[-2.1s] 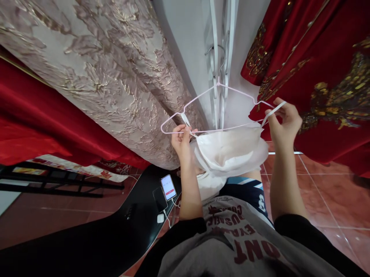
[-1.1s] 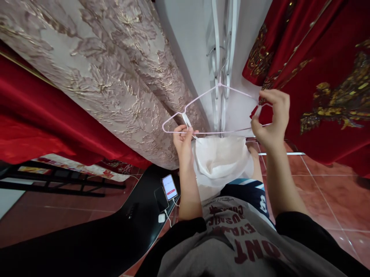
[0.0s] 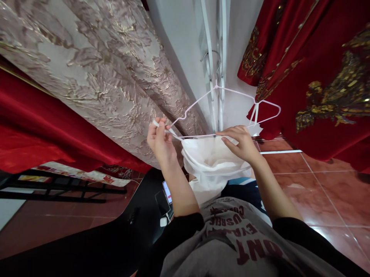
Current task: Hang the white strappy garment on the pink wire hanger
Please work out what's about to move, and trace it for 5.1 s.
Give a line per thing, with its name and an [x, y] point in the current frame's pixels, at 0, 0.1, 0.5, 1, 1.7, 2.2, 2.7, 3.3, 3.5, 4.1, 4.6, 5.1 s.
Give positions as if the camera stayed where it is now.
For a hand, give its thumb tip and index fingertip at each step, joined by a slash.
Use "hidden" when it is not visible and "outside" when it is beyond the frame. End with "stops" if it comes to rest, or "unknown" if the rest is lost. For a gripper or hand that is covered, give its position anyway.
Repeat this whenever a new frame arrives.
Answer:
white strappy garment: [213, 162] [210, 163] [217, 162] [217, 163] [216, 166] [207, 166] [213, 165] [225, 159] [222, 159] [218, 162] stops
left hand: [162, 121]/[160, 120] [160, 125]/[158, 126] [183, 130]/[189, 137] [180, 128]/[185, 139] [192, 135]/[192, 137] [167, 133]/[166, 128] [178, 120]/[176, 124] [184, 132]/[186, 135] [183, 131]/[187, 136] [192, 134]/[190, 136] [194, 138]/[192, 137] [189, 139]/[193, 141]
right hand: [222, 139]/[215, 135] [223, 139]/[215, 135] [241, 132]/[245, 121] [251, 113]/[247, 111] [226, 135]/[222, 130] [224, 138]/[223, 129] [224, 141]/[222, 132] [269, 118]/[279, 105] [257, 111]/[260, 107] [220, 138]/[214, 134] stops

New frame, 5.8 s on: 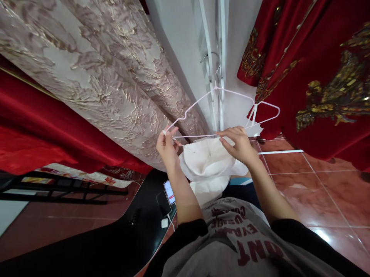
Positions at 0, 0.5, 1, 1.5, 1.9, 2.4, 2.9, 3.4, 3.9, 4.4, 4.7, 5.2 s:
white strappy garment: [209, 165] [214, 162] [218, 158] [212, 164] [210, 164] [214, 165] [219, 164] [221, 162] [217, 164] [213, 163] [210, 164] [217, 163]
left hand: [167, 128]/[170, 128] [166, 130]/[173, 134] [164, 129]/[171, 132] [167, 134]/[174, 132] [166, 138]/[166, 132] [179, 117]/[180, 123] [183, 129]/[187, 134] [181, 128]/[185, 135] [191, 135]/[193, 137] [161, 127]/[162, 120] [172, 136]/[175, 133] [186, 132]/[189, 137]
right hand: [220, 139]/[214, 136] [249, 120]/[249, 114] [277, 95]/[283, 89] [225, 133]/[223, 133] [226, 135]/[222, 135] [226, 137]/[223, 138] [252, 130]/[256, 122] [251, 109]/[254, 106] [220, 139]/[214, 134] [222, 137]/[215, 136] [220, 140]/[213, 137] [248, 123]/[245, 119]

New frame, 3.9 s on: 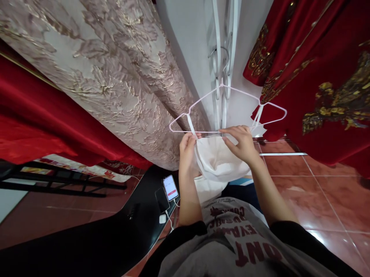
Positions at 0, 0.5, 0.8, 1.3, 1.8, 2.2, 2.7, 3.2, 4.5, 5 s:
white strappy garment: [219, 163] [215, 162] [212, 164] [219, 162] [223, 159] [218, 164] [211, 164] [213, 163] [218, 161] [214, 163]
left hand: [195, 133]/[196, 135] [164, 123]/[166, 116] [175, 133]/[178, 129] [189, 130]/[192, 134] [189, 130]/[191, 135] [192, 132]/[193, 133] [174, 125]/[173, 124] [181, 123]/[179, 127] [197, 134]/[195, 134] [161, 126]/[161, 119]
right hand: [223, 138]/[218, 133] [226, 137]/[218, 135] [223, 140]/[216, 136] [253, 123]/[251, 120] [290, 110]/[294, 105] [228, 137]/[228, 132] [230, 139]/[229, 134] [227, 139]/[226, 136] [224, 138]/[219, 135] [227, 139]/[221, 135]

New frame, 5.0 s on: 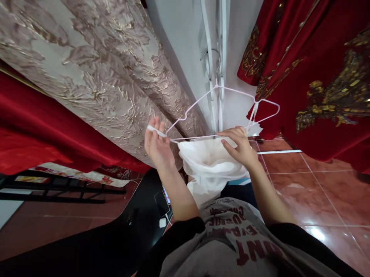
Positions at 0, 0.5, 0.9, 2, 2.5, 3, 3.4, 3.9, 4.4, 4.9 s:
white strappy garment: [210, 164] [217, 161] [215, 162] [209, 164] [213, 164] [223, 157] [215, 162] [215, 164] [206, 164] [214, 162]
left hand: [155, 130]/[155, 122] [181, 132]/[187, 138] [178, 132]/[184, 139] [174, 125]/[172, 122] [175, 124]/[171, 125] [182, 130]/[184, 135] [185, 132]/[186, 136] [193, 142]/[197, 145] [171, 135]/[173, 133] [179, 132]/[185, 137]
right hand: [223, 139]/[216, 136] [249, 124]/[249, 116] [249, 111]/[249, 106] [228, 140]/[227, 127] [226, 141]/[224, 131] [261, 115]/[267, 106] [241, 125]/[240, 120] [224, 137]/[219, 134] [220, 142]/[214, 135] [246, 122]/[241, 120]

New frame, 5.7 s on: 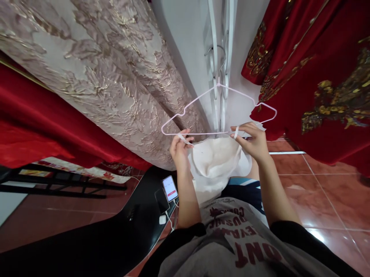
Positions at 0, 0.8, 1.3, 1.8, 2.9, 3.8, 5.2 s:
left hand: [183, 138]/[185, 135] [176, 118]/[176, 123] [188, 130]/[186, 131] [187, 130]/[185, 132] [175, 136]/[180, 124] [180, 130]/[184, 135] [179, 133]/[179, 133]
right hand: [230, 133]/[229, 131] [231, 136]/[230, 134] [257, 128]/[271, 114] [255, 114]/[265, 113] [224, 139]/[218, 133] [252, 121]/[250, 119] [223, 139]/[219, 133]

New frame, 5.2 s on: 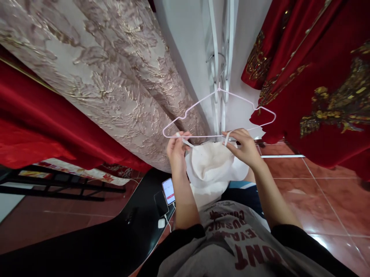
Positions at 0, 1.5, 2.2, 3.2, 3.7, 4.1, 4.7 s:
white strappy garment: [212, 166] [226, 161] [217, 165] [211, 166] [217, 164] stops
left hand: [180, 135]/[180, 135] [187, 133]/[185, 135] [193, 137]/[188, 136] [178, 138]/[180, 137] [183, 135]/[185, 137] stops
right hand: [223, 142]/[219, 135] [273, 124]/[285, 111] [220, 143]/[215, 136] [220, 146]/[214, 139] [252, 126]/[250, 125] [247, 127]/[251, 128] [257, 105]/[261, 100]

